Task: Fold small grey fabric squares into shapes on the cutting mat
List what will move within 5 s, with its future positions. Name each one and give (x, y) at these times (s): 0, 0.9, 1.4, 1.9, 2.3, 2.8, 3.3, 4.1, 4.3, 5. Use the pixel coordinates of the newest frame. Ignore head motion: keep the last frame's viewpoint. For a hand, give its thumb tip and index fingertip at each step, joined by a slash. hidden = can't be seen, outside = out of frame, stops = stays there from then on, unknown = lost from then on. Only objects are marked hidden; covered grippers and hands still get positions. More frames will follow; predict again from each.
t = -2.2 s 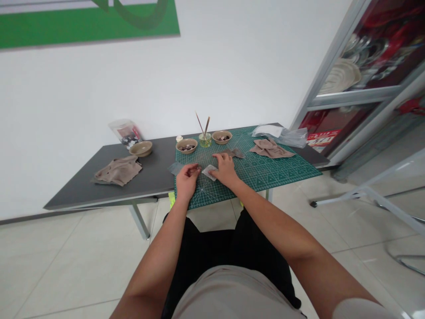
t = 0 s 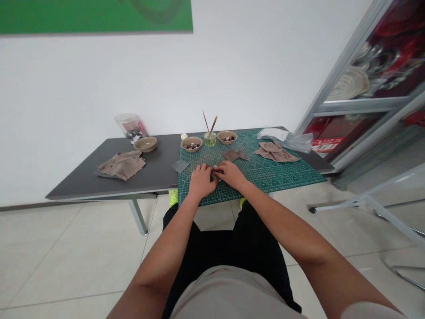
small grey fabric square: (214, 175) (218, 173) (212, 164) (212, 156) stops
small grey fabric square: (180, 166) (180, 166) (180, 166) (183, 166) (185, 167) (207, 168) (217, 169) (210, 167) (209, 166) (223, 160)
left hand: (217, 179)/(215, 171) (219, 179)/(215, 168) (214, 169)/(213, 165) unknown
right hand: (215, 174)/(214, 173) (223, 165)/(222, 162) (227, 162)/(227, 158) (228, 162)/(227, 157) (228, 162)/(227, 156) (225, 162)/(224, 158) (219, 168)/(218, 162) (223, 164)/(224, 157) (221, 163)/(221, 161) (219, 163)/(222, 166)

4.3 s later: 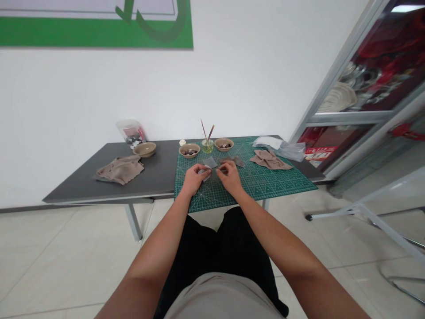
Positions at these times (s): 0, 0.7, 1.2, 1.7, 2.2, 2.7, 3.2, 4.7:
small grey fabric square: (206, 173) (219, 167) (215, 170) (216, 169) (218, 167) (223, 169) (217, 170) (216, 172)
left hand: (211, 171)/(208, 170) (210, 171)/(207, 171) (210, 174)/(211, 172) (211, 174)/(210, 174) (210, 173)/(209, 173) (211, 174)/(210, 174) (212, 175)/(211, 174) (210, 178)/(212, 178)

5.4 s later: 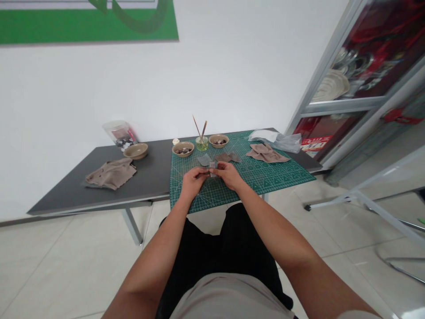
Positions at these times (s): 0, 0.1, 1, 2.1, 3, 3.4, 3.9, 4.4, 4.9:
small grey fabric square: (213, 168) (212, 167) (213, 167) (213, 168) (216, 163) (212, 167) (211, 167) (211, 165) (203, 170)
left hand: (207, 174)/(208, 174) (207, 173)/(207, 172) (207, 175)/(207, 173) (207, 176)/(207, 175) (207, 173)/(204, 173) (207, 172)/(204, 169) (204, 174)/(205, 174) (204, 174)/(205, 174) (195, 166)/(195, 166)

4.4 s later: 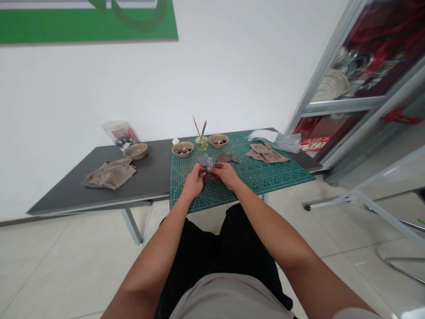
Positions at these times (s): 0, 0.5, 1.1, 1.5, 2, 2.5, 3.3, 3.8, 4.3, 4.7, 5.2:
small grey fabric square: (211, 165) (203, 170) (202, 168) (201, 170) (197, 171) (197, 171) (198, 170) (197, 171) (198, 171) (201, 176) (195, 177)
left hand: (204, 174)/(205, 174) (195, 166)/(195, 166) (194, 166)/(194, 166) (194, 167)/(194, 166) (191, 167)/(191, 165) (187, 168)/(188, 166) (196, 171)/(195, 170) (198, 172)/(198, 171) (200, 174)/(199, 172) (204, 181)/(200, 175) (199, 182)/(196, 176)
right hand: (208, 169)/(208, 170) (205, 173)/(207, 169) (202, 177)/(202, 170) (202, 177)/(200, 169) (200, 174)/(199, 173) (198, 173)/(199, 167) (201, 172)/(199, 168) (199, 170)/(199, 170) (201, 170)/(202, 168) (201, 169)/(204, 167) (197, 176)/(198, 171)

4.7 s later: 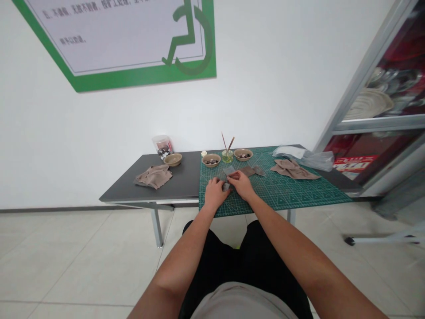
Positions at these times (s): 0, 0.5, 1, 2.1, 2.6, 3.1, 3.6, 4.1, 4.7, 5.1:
small grey fabric square: (226, 185) (222, 185) (224, 191) (224, 188) (223, 190) (221, 189) (220, 187) (225, 187) (222, 176) (211, 177)
left hand: (230, 189)/(225, 184) (225, 190)/(222, 184) (221, 187)/(222, 188) (223, 190)/(224, 187) (220, 190)/(221, 190) (216, 189)/(219, 182) (215, 190)/(220, 182) (224, 193)/(222, 185) (216, 182)/(217, 173) (211, 182)/(216, 175)
right hand: (228, 178)/(230, 177) (224, 184)/(224, 180) (222, 185)/(220, 185) (226, 185)/(225, 181) (225, 189)/(223, 189) (222, 190)/(220, 191) (220, 191)/(218, 191) (230, 187)/(229, 186) (240, 179)/(240, 176) (238, 179)/(240, 175)

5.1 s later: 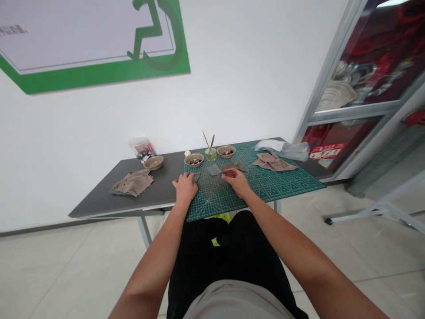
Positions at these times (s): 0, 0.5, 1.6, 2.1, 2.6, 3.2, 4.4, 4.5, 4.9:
wooden-handled brush: (212, 144) (212, 144) (212, 141) (214, 140) (225, 159) (222, 167) (221, 134) (218, 135) (214, 140)
left hand: (194, 182)/(199, 175) (210, 180)/(211, 179) (204, 178)/(205, 174) (202, 176)/(203, 172) (203, 177)/(203, 173) (207, 179)/(205, 173) stops
right hand: (221, 177)/(223, 173) (210, 171)/(215, 167) (209, 138)/(212, 142) (217, 131)/(217, 137) (234, 148)/(232, 154) (230, 157)/(229, 164) (223, 130)/(223, 132) (218, 131)/(219, 133) (215, 134)/(217, 138)

